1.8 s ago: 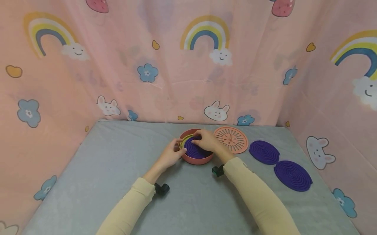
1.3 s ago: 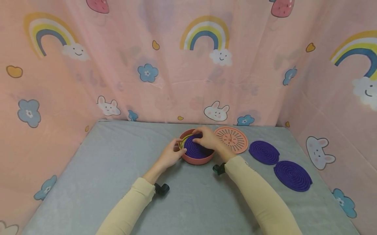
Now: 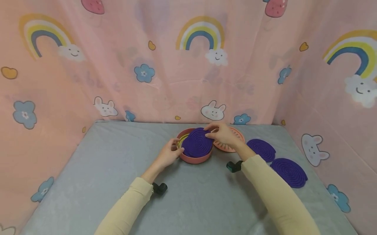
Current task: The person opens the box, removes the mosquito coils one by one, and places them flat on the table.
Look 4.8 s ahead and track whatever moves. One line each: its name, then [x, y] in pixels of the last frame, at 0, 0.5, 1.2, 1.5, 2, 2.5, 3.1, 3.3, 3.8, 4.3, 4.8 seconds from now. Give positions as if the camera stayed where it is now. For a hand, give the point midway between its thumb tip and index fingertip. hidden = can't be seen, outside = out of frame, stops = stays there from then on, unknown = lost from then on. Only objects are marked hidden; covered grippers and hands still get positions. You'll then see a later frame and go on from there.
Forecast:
purple spiral mosquito coil: [198, 142] [211, 142] [236, 151] [241, 157] [243, 165] [244, 167] stops
right hand: [210, 132] [224, 132] [250, 143] [255, 148] [257, 156] [260, 159] [261, 153] [256, 150] [239, 143] [222, 141] [214, 142]

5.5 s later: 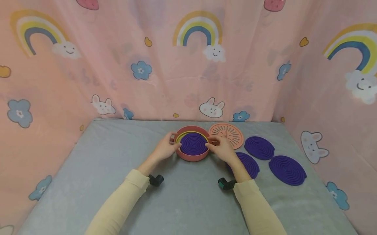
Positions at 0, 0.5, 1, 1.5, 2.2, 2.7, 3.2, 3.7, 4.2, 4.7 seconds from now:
purple spiral mosquito coil: [193, 144] [193, 144] [193, 144] [194, 144] [193, 142] [193, 142] [193, 140] [187, 137] [169, 134] [144, 139]
left hand: [185, 138] [187, 128] [199, 131] [199, 134] [199, 133] [198, 133] [196, 132] [189, 127] [171, 126] [146, 130]

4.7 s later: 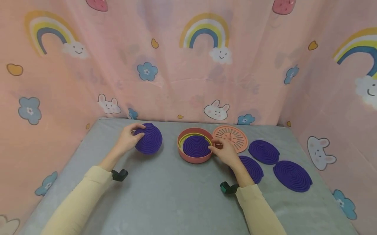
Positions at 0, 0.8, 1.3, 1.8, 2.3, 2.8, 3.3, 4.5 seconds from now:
purple spiral mosquito coil: [148, 139] [123, 142] [119, 145] stops
left hand: [151, 131] [124, 134] [119, 138] [117, 139] [116, 136] [131, 129] [153, 127] [196, 130]

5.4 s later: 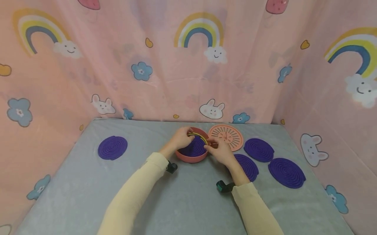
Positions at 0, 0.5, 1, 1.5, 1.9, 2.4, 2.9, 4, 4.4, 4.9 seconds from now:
purple spiral mosquito coil: [193, 146] [193, 146] [192, 144] [192, 144] [192, 142] [190, 139] [180, 134] [143, 140] [142, 144] [143, 146]
left hand: [200, 134] [199, 135] [198, 133] [200, 135] [199, 132] [195, 127] [184, 122] [146, 129] [143, 134] [144, 138]

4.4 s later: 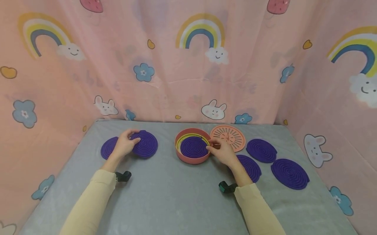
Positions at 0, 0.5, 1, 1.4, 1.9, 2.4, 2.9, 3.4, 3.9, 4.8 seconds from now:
left hand: [146, 135] [146, 138] [147, 138] [152, 134] [163, 131] [176, 130] [193, 130] [199, 134] [200, 136] [199, 137]

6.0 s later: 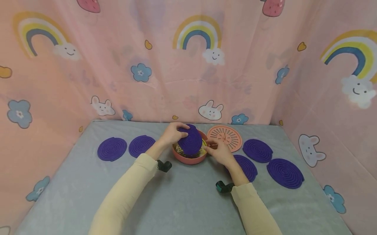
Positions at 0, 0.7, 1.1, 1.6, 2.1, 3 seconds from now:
purple spiral mosquito coil: [189, 140] [178, 136] [167, 137] [146, 141] [130, 149] [121, 169]
left hand: [194, 131] [183, 128] [171, 129] [151, 133] [133, 141] [124, 162]

